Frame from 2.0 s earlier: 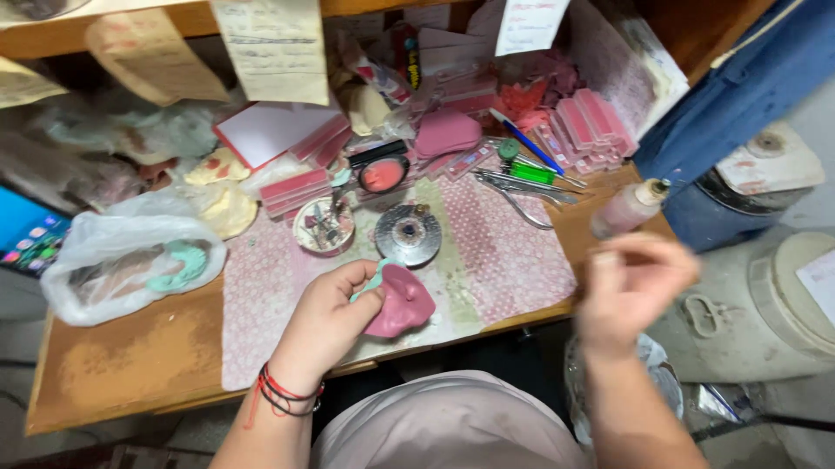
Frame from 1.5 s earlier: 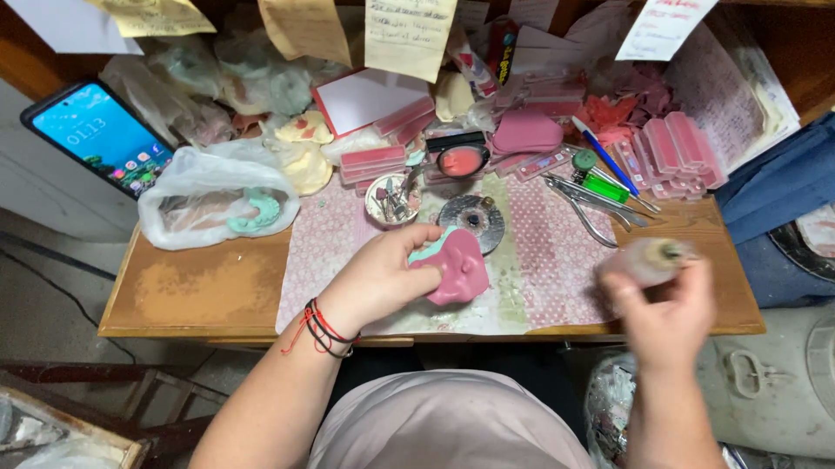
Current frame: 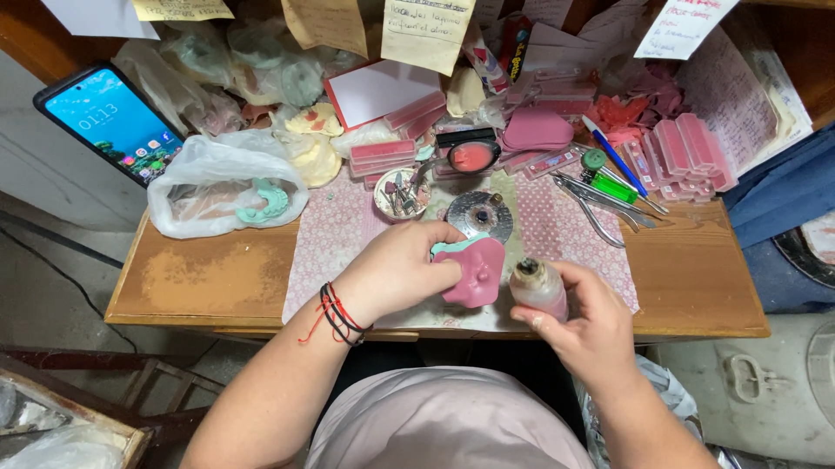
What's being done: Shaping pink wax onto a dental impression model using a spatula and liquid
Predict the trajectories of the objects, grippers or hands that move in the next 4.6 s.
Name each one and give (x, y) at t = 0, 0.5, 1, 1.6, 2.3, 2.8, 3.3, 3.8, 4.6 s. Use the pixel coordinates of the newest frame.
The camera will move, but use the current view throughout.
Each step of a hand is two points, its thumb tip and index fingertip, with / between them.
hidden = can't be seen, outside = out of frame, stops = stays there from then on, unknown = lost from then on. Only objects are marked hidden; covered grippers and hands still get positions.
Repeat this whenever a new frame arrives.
green dental model covered with pink wax: (472, 270) (470, 270) (474, 290) (499, 308) (508, 315) (489, 319) (485, 307) (498, 318) (492, 317)
translucent bottle with pink liquid and nozzle: (538, 290) (545, 308) (714, 253) stops
left hand: (454, 272)/(464, 251) (450, 273)/(460, 250) (453, 284)/(474, 272) (479, 301)/(492, 279) (494, 309)/(495, 312) (492, 334)/(485, 315) (496, 337)/(484, 303) (492, 328)/(492, 316) (498, 339)/(486, 308)
right hand: (515, 313)/(545, 269) (529, 329)/(551, 289) (683, 261)/(725, 247) (501, 310)/(510, 289) (509, 280)/(533, 311) (507, 340)/(499, 301) (507, 329)/(509, 286) (539, 305)/(509, 292) (522, 300)/(498, 310)

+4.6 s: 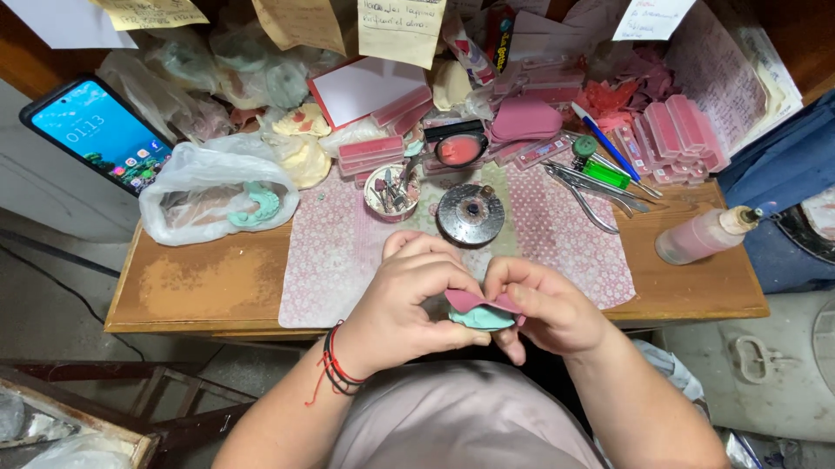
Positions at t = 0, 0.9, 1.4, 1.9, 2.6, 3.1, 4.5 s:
green dental model covered with pink wax: (483, 309) (477, 303) (465, 341) (447, 300) (443, 275) (439, 277) (431, 279)
translucent bottle with pink liquid and nozzle: (705, 236) (705, 236) (705, 236) (705, 236) (518, 303) (504, 313) (718, 237)
left hand: (488, 330)/(474, 299) (486, 308)/(467, 288) (470, 333)/(489, 290) (450, 299)/(447, 281) (424, 271)/(449, 254) (423, 260)/(437, 273) (429, 274)/(440, 254)
right hand: (512, 290)/(490, 302) (480, 319)/(479, 291) (485, 351)/(480, 318) (701, 253)/(792, 237) (508, 337)/(532, 270) (493, 342)/(509, 281) (632, 206)/(615, 190)

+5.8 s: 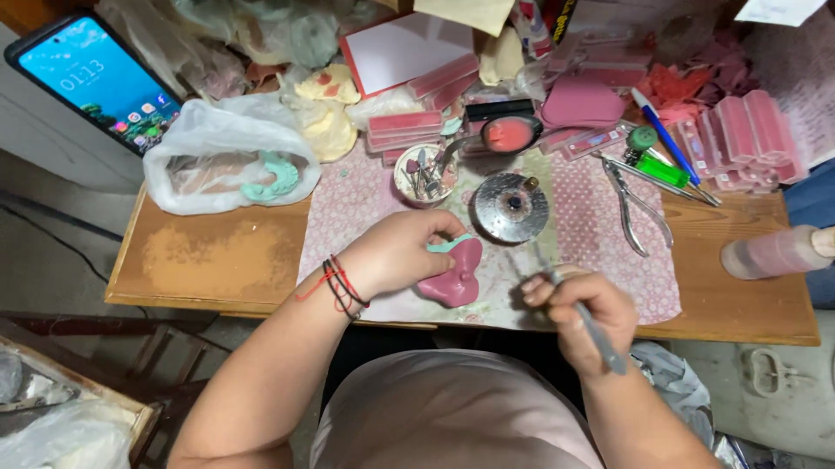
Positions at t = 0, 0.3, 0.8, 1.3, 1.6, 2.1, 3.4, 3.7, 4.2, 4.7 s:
green dental model covered with pink wax: (453, 271) (455, 271) (457, 271) (455, 273) (453, 273) (449, 271) (453, 251) (457, 253) (456, 255) (446, 251)
metal wax spatula: (578, 310) (545, 322) (535, 328) (533, 326) (536, 320) (570, 297) (558, 338) (532, 331) (526, 324) (527, 323)
left hand: (455, 263)/(464, 238) (456, 262)/(465, 241) (455, 261)/(465, 241) (454, 262)/(466, 241) (453, 262)/(464, 242) (450, 264)/(462, 239) (452, 250)/(453, 228) stops
right hand: (551, 307)/(552, 297) (503, 309)/(504, 300) (497, 313)/(497, 310) (496, 307)/(492, 308) (496, 302)/(497, 304) (520, 288)/(525, 287) (511, 310)/(520, 308) (490, 306)/(495, 303) stops

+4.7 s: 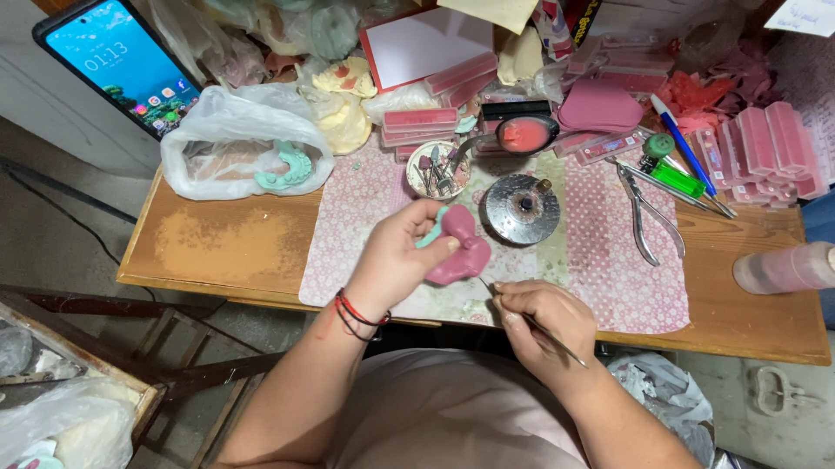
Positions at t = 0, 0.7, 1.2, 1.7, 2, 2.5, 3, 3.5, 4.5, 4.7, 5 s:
green dental model covered with pink wax: (455, 248) (486, 271) (485, 290) (485, 293) (484, 300) (481, 291) (490, 294) (493, 284) (468, 268) (474, 257) (475, 254)
translucent bottle with pink liquid and nozzle: (787, 270) (787, 270) (787, 270) (787, 270) (787, 270) (787, 270) (787, 270) (787, 270) (789, 278) (662, 297) (534, 312)
metal wax spatula: (534, 323) (546, 294) (555, 292) (559, 296) (549, 290) (555, 311) (566, 299) (570, 303) (802, 323) (703, 340) (586, 344)
left hand: (457, 245)/(459, 220) (485, 272)/(488, 245) (485, 287)/(491, 264) (491, 289)/(489, 256) (492, 296)/(492, 261) (487, 289)/(484, 254) (495, 293)/(490, 258) (497, 277)/(491, 244) (472, 263)/(450, 208) (468, 258)/(447, 200) (464, 258)/(445, 203)
right hand: (499, 299)/(501, 302) (497, 294)/(531, 275) (501, 310)/(533, 277) (498, 306)/(529, 281) (498, 311)/(519, 280) (505, 308)/(540, 302) (516, 292)/(544, 288) (524, 303)/(559, 291) (751, 281)/(813, 311) (643, 321)/(710, 322) (523, 342)/(583, 335)

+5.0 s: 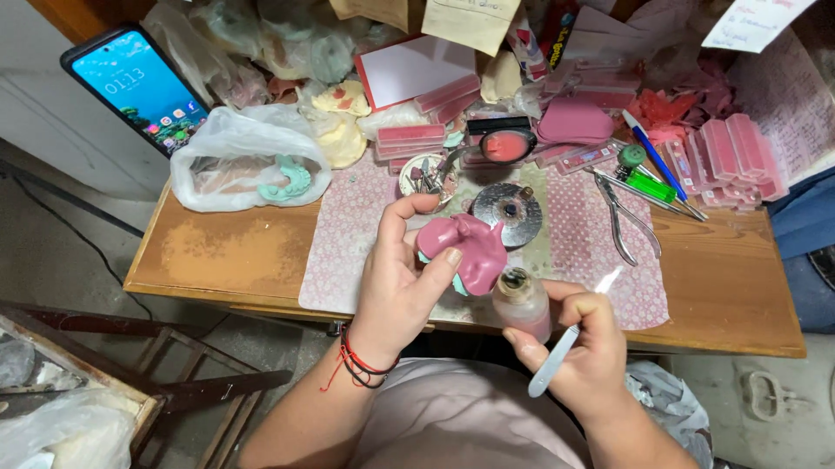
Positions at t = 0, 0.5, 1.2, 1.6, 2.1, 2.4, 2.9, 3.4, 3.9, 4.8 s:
green dental model covered with pink wax: (465, 250) (459, 250) (458, 268) (449, 265) stops
translucent bottle with pink liquid and nozzle: (522, 306) (518, 306) (738, 256) (730, 249) stops
metal wax spatula: (571, 335) (570, 337) (759, 292) (764, 365) (535, 303) (530, 310) (526, 313) (523, 312) (526, 313) (516, 318)
left hand: (455, 253)/(436, 205) (445, 249)/(429, 203) (464, 265)/(447, 226) (451, 260)/(439, 226) (448, 256)/(438, 219) (449, 257)/(437, 219) (449, 257)/(437, 219) (449, 258)/(438, 221) (446, 257)/(433, 224) (447, 257)/(432, 225)
right hand: (513, 336)/(568, 326) (512, 333)/(565, 332) (709, 267)/(768, 282) (775, 348)/(765, 299) (500, 287)/(515, 271) (493, 292)/(505, 276) (486, 289)/(496, 293) (486, 289)/(492, 293) (491, 291)/(497, 296) (479, 299)/(488, 301)

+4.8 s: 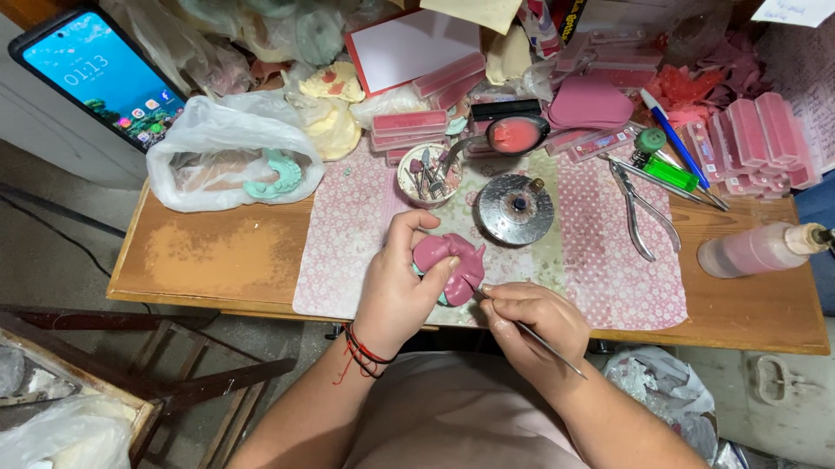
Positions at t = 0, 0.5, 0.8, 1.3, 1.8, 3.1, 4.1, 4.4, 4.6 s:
green dental model covered with pink wax: (450, 266) (447, 266) (441, 261) (446, 267) (465, 283) (460, 280) (472, 288) (479, 296) (474, 297)
translucent bottle with pink liquid and nozzle: (761, 249) (761, 249) (761, 249) (761, 249) (761, 249) (526, 319) (765, 258) stops
metal wax spatula: (526, 330) (526, 331) (550, 325) (580, 315) (788, 362) (577, 344) (833, 379) (617, 352) (599, 347)
left hand: (450, 261)/(433, 225) (446, 260)/(431, 226) (443, 255)/(421, 221) (450, 265)/(424, 225) (473, 282)/(455, 270) (435, 235)/(470, 237) (473, 278)/(481, 256) (477, 287)/(493, 264) (473, 287)/(491, 264)
right hand: (486, 308)/(495, 310) (487, 310)/(495, 315) (512, 306)/(520, 307) (541, 293)/(546, 290) (776, 316)/(809, 335) (523, 344)/(572, 338) outside (582, 337)/(566, 313) (540, 332)/(536, 323)

